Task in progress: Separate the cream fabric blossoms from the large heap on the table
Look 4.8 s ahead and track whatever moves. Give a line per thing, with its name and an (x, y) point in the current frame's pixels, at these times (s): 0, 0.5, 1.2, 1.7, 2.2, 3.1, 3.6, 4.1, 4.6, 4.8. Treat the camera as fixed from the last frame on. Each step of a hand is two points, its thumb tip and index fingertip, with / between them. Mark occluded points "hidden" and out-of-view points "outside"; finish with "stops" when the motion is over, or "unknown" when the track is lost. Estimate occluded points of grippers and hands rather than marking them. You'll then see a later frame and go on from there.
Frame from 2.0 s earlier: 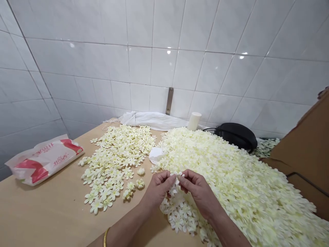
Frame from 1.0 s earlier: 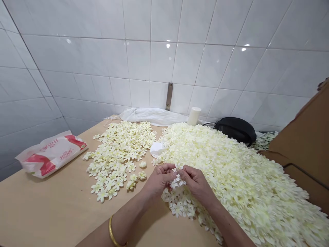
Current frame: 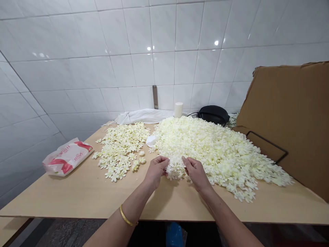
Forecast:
tight clump of cream fabric blossoms: (141, 154) (141, 154) (141, 154) (141, 154) (141, 154) (141, 154) (141, 154) (149, 155) (158, 157) (161, 159)
left hand: (172, 160)/(168, 163) (176, 154)/(172, 159) (173, 153)/(169, 150) (188, 176)/(177, 155) (189, 163)/(181, 146) (181, 179)/(174, 157) (138, 171)/(144, 163) (137, 174)/(142, 170) (158, 156)/(162, 158) (160, 161)/(161, 160)
right hand: (182, 157)/(190, 169) (178, 162)/(177, 164) (184, 167)/(181, 161) (193, 170)/(194, 156) (195, 161)/(196, 148) (225, 174)/(236, 164) unknown

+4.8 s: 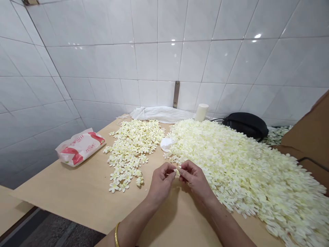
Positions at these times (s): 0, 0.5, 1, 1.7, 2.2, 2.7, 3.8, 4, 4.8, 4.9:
tight clump of cream fabric blossoms: (177, 172) (182, 168) (179, 168) (181, 167) (183, 169) (182, 169) (181, 168) (180, 167) (183, 167) (184, 167)
left hand: (176, 174)/(177, 172) (184, 172)/(183, 167) (181, 170)/(179, 170) (185, 169)/(180, 169) (185, 167)/(179, 169) (182, 167)/(176, 167) (179, 168)/(177, 161) stops
right hand: (177, 169)/(181, 173) (183, 165)/(183, 168) (184, 167)/(179, 168) (183, 164)/(184, 171) (184, 163)/(186, 172) (183, 164)/(185, 170) (187, 165)/(186, 170) (184, 166)/(185, 171) (187, 162)/(189, 169) (189, 160)/(192, 169)

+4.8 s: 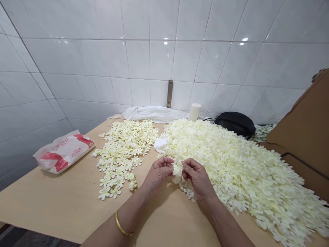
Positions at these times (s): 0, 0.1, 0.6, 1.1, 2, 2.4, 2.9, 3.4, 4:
tight clump of cream fabric blossoms: hidden hidden hidden (166, 170) (145, 182) stops
left hand: (174, 171)/(172, 163) (173, 170)/(171, 162) (168, 164)/(165, 159) (172, 163)/(171, 166) (177, 164)/(172, 169) (177, 168)/(173, 171) (176, 164)/(171, 170) (176, 165)/(170, 168) (178, 168)/(172, 170)
right hand: (181, 163)/(184, 170) (183, 161)/(186, 169) (183, 160)/(185, 171) (182, 160)/(184, 172) (176, 166)/(177, 175) (176, 165)/(178, 173) (176, 165)/(179, 176) (177, 163)/(177, 168) (177, 163)/(181, 175)

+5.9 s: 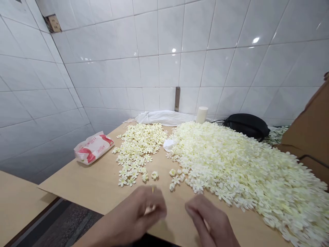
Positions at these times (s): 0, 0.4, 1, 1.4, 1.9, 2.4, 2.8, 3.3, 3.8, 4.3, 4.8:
tight clump of cream fabric blossoms: (173, 172) (173, 172) (171, 173) (165, 160) (172, 173) (173, 175) (173, 177) (177, 176) (176, 175) hidden hidden
left hand: (166, 204)/(163, 216) (161, 227)/(157, 237) (169, 172)/(172, 173) (169, 163)/(166, 160) (172, 179)/(170, 174) (174, 172)/(171, 175) (174, 172)/(170, 179) (178, 171)/(175, 177) (178, 179)/(173, 175) outside outside

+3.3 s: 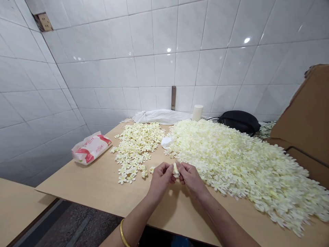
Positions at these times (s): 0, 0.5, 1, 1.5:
left hand: (176, 165)/(173, 172) (176, 173)/(171, 170) outside outside
right hand: (175, 162)/(181, 174) (173, 165)/(176, 174) (180, 207)/(176, 203) outside

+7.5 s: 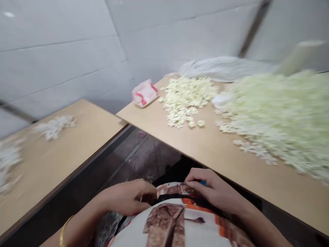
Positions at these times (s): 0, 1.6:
left hand: (153, 218)/(149, 218) (157, 213)/(157, 200)
right hand: (186, 183)/(186, 192) (173, 204)/(170, 199)

